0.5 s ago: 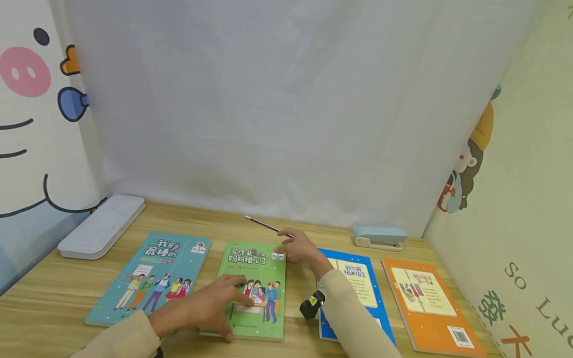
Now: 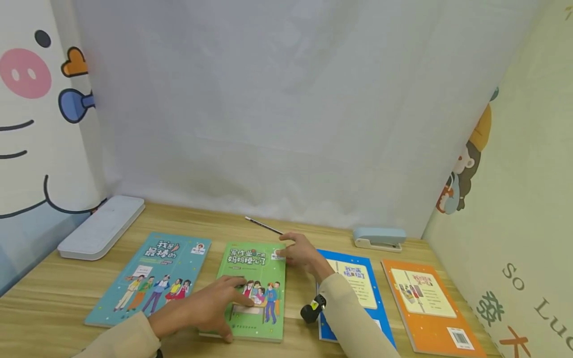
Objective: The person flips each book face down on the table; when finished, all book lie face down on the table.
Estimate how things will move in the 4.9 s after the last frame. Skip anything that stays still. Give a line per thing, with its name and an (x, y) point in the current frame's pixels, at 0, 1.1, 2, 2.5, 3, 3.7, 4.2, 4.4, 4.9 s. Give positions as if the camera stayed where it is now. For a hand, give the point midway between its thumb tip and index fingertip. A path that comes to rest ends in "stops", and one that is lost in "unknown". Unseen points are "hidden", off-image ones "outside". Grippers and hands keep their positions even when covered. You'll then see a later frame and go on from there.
green book: (248, 288) (247, 289) (252, 275) (256, 258) (256, 251) (262, 243) (265, 240) (267, 240) (269, 247)
left hand: (243, 316) (245, 310) (253, 284) (268, 265) (281, 278) (272, 264) (267, 257) (265, 256) (262, 250)
right hand: (275, 241) (273, 244) (281, 229) (285, 217) (289, 213) stops

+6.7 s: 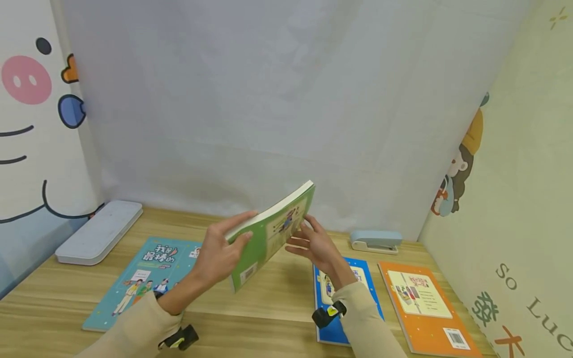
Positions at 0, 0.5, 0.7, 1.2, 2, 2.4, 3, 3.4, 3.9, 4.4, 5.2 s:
green book: (271, 236) (271, 238) (270, 239) (274, 238) (267, 246) (266, 246) (268, 245) (267, 248) (267, 255) (267, 274) (265, 284)
left hand: (253, 220) (254, 220) (256, 225) (259, 226) (262, 230) (256, 228) (250, 225) (246, 228) (246, 236) (246, 257) (243, 269)
right hand: (295, 216) (292, 223) (291, 226) (299, 225) (299, 226) (300, 224) (307, 220) (303, 222) (300, 228) (295, 241) (290, 254)

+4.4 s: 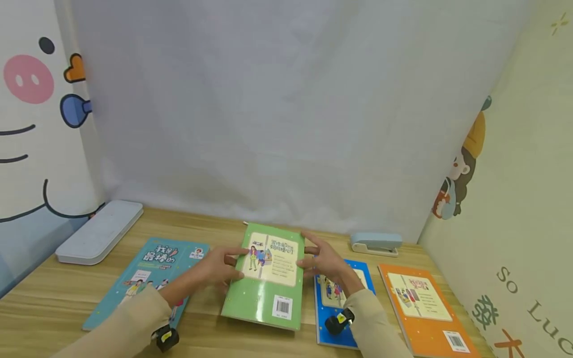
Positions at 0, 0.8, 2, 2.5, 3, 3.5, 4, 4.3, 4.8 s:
green book: (266, 275) (265, 285) stops
left hand: (245, 258) (242, 270) (243, 278) (243, 279) (225, 264) (196, 266) (167, 282) (161, 291) (158, 298)
right hand: (295, 242) (290, 255) (288, 259) (293, 255) (282, 233) (245, 230) (220, 238) (209, 242) (202, 241)

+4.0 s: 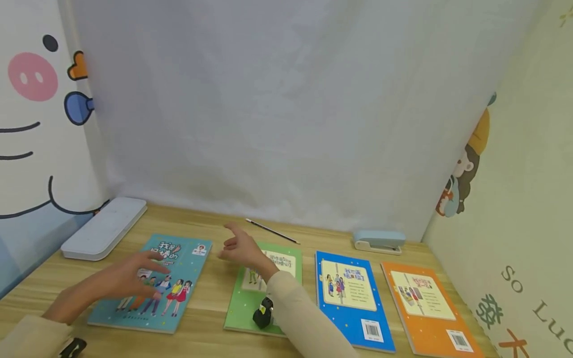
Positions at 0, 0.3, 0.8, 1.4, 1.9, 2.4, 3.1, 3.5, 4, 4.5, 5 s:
teal book: (156, 280) (156, 280) (156, 280) (156, 280) (155, 280) (155, 280) (156, 282) (157, 282) (173, 271) (191, 247) (198, 234)
left hand: (170, 279) (164, 288) (161, 294) (160, 295) (161, 296) (160, 297) (160, 297) (164, 294) (177, 282) (196, 275) (209, 265)
right hand: (222, 235) (211, 239) (204, 238) (201, 233) (206, 221) (209, 231) (203, 241) (204, 240) (213, 230) (229, 211) (236, 203)

